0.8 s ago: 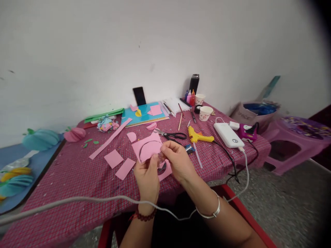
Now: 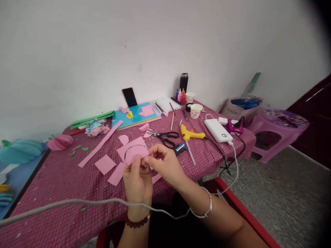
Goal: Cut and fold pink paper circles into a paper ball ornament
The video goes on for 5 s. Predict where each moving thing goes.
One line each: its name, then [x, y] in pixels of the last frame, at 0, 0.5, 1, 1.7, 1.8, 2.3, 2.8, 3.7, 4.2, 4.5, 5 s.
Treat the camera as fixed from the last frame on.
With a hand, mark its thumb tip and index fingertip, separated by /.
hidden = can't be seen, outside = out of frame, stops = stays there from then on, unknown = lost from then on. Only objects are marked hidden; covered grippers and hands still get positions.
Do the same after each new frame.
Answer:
black-handled scissors: [163, 136] [163, 136] [163, 136] [163, 136] [163, 136] [163, 136] [163, 136] [162, 138] [166, 139] [147, 166] [147, 165]
pink semicircle template with black outline: [136, 153] [136, 155] [140, 153] [137, 157] [137, 158] [142, 157] [138, 162] [119, 158] [113, 157] [115, 155] [118, 155]
folded pink paper piece: [132, 146] [131, 150] [135, 147] [134, 151] [134, 152] [142, 150] [134, 155] [110, 157] [102, 158] [104, 157] [105, 157]
left hand: [140, 155]/[142, 161] [139, 156]/[138, 162] [145, 157]/[145, 160] [144, 158]/[143, 166] [145, 159]/[144, 168] [148, 160]/[145, 167] [146, 159]/[140, 159] [123, 158]/[120, 160] [117, 157]/[112, 159] [121, 153]/[119, 154] [124, 153]/[121, 154]
right hand: [144, 159]/[149, 158] [147, 156]/[149, 160] [148, 156]/[153, 159] [148, 160]/[152, 164] [147, 161]/[152, 164] [152, 163]/[153, 167] [148, 164]/[155, 168] [167, 142]/[165, 136] [161, 144]/[158, 131] [147, 184]/[138, 164] [148, 181]/[141, 163]

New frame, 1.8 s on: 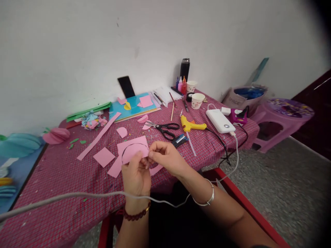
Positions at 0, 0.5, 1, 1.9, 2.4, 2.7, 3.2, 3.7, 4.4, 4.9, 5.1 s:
black-handled scissors: [163, 128] [163, 128] [163, 128] [162, 130] [165, 131] [146, 159] [145, 158] [147, 158] stops
pink semicircle template with black outline: [134, 152] [140, 150] [136, 155] [116, 151] [108, 151] [111, 149] [113, 148] [116, 147] stops
folded pink paper piece: [131, 145] [139, 143] [132, 148] [106, 150] [97, 152] [98, 150] [99, 150] [101, 150] stops
left hand: [143, 152]/[142, 161] [147, 153]/[143, 161] [144, 152]/[138, 152] [120, 151]/[117, 153] [113, 150]/[108, 153] [117, 147]/[115, 147] [120, 146]/[117, 148] [122, 146]/[117, 148] [124, 146]/[119, 147] stops
right hand: [145, 154]/[151, 157] [150, 157]/[152, 160] [147, 157]/[154, 161] [167, 134]/[164, 128] [160, 136]/[156, 123] [146, 178]/[136, 157] [147, 175]/[139, 156] [147, 174]/[140, 156] [145, 173]/[140, 155] [153, 170]/[144, 155] [153, 173]/[144, 158]

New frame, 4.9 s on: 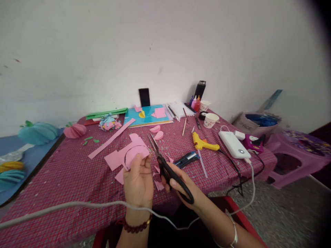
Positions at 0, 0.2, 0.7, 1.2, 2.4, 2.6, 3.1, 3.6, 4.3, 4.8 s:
black-handled scissors: [165, 169] [165, 171] [165, 171] [168, 171] [169, 171] [169, 171] [172, 173] [175, 172] [181, 176] [185, 178]
pink semicircle template with black outline: [137, 154] [138, 153] [139, 153] [142, 156] [141, 155] [141, 155] [142, 155] [144, 155] [148, 160] [155, 164]
folded pink paper piece: [123, 154] [124, 154] [126, 153] [138, 150] [139, 148] [138, 148] [140, 148] [144, 148] [148, 152] [155, 156]
left hand: [142, 153]/[138, 155] [143, 153]/[140, 155] [145, 153]/[142, 155] [149, 156]/[144, 157] [148, 155]/[141, 154] [149, 156]/[142, 154] [149, 156]/[143, 156] [151, 157]/[146, 153] [155, 165]/[151, 161] [161, 168]/[157, 165]
right hand: [169, 183]/[158, 166] [170, 187]/[159, 169] [168, 188]/[158, 171] [175, 188]/[160, 171] [172, 188]/[162, 172] [172, 189]/[162, 172] [174, 188]/[163, 174] [178, 189]/[168, 175] [188, 196]/[175, 177] [197, 196]/[178, 180]

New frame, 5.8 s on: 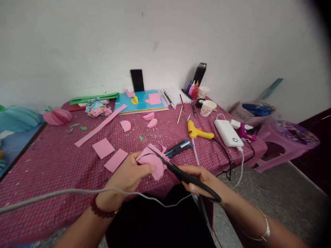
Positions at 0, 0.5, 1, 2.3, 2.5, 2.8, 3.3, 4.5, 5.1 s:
black-handled scissors: [177, 172] [180, 175] [184, 176] [185, 176] [185, 176] [186, 176] [189, 176] [174, 133] [179, 126]
pink semicircle template with black outline: [153, 164] [152, 168] [153, 171] [153, 180] [153, 181] [153, 182] [150, 185] [82, 130] [84, 128]
folded pink paper piece: [153, 156] [152, 159] [153, 162] [155, 175] [155, 176] [154, 177] [152, 180] [85, 129] [87, 128]
left hand: [157, 169]/[155, 164] [156, 172]/[158, 167] [155, 176]/[160, 168] [148, 183]/[153, 183] [148, 187]/[153, 190] [146, 188]/[148, 189] [143, 189]/[145, 190] [89, 130]/[85, 130] [91, 130]/[84, 129]
right hand: [188, 190]/[172, 173] [191, 195]/[173, 174] [194, 194]/[176, 178] [195, 192]/[176, 177] [193, 191]/[175, 175] [193, 191]/[177, 179] [194, 190]/[178, 178] [178, 134]/[174, 128] [179, 128]/[177, 122]

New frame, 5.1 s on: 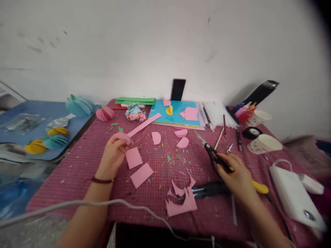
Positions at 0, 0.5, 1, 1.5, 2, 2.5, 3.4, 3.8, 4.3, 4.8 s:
black-handled scissors: [215, 156] [204, 151] stops
pink semicircle template with black outline: [122, 138] [107, 157] [123, 144] [122, 137] [152, 138] [167, 132] [165, 144] [167, 144] [152, 125] [122, 154]
folded pink paper piece: [124, 138] [125, 141] [126, 144] [125, 137] [154, 138] [168, 132] [168, 143] [169, 144] [166, 144] [166, 144]
folded pink paper rectangle: [142, 175] [142, 175] [142, 175] [137, 176] [166, 171] [179, 171] [176, 174] [176, 175] [183, 167] [196, 150]
left hand: [127, 140]/[122, 139] [116, 152]/[115, 151] [126, 134]/[134, 140] [128, 128]/[133, 133] [158, 132]/[154, 140] [173, 129]/[169, 135] [167, 147]/[166, 144] [167, 149]/[167, 146] [154, 130]/[152, 128] [130, 151]/[125, 153]
right hand: [217, 162]/[215, 153] [206, 157]/[205, 151] [145, 149]/[143, 146] [144, 173]/[141, 165] [170, 173]/[170, 173] [184, 173]/[186, 175] [183, 176]/[185, 179] [183, 177]/[185, 180] [188, 170]/[189, 174] [197, 155]/[199, 152]

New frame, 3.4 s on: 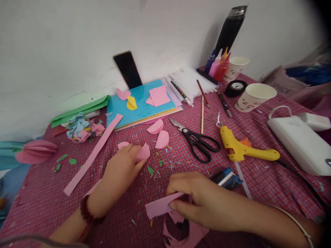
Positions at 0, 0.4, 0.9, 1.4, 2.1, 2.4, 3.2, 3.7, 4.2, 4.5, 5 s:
pink semicircle template with black outline: [141, 154] [143, 155] [97, 147] [68, 218] [99, 247] outside [153, 197] [151, 196] [149, 197] [149, 192] [155, 187]
folded pink paper rectangle: [163, 205] [163, 207] [169, 188] [178, 151] [171, 163] [164, 187] [152, 175] [154, 180] [154, 181] [151, 180] [154, 178]
left hand: [144, 158]/[143, 154] [145, 161]/[145, 156] [105, 153]/[100, 151] [82, 203]/[77, 208] [107, 244]/[112, 226] outside [145, 187]/[143, 191] [143, 186]/[137, 197] [141, 185]/[135, 197] [142, 181]/[138, 192] [155, 199]/[151, 201]
right hand: [173, 203]/[177, 210] [173, 206]/[177, 212] [178, 191]/[180, 198] [182, 159]/[183, 153] [173, 171]/[176, 166] [166, 186]/[168, 183] [153, 182]/[161, 185] [155, 181]/[166, 189] [152, 182]/[162, 189] [146, 187]/[155, 188] [150, 185]/[154, 184]

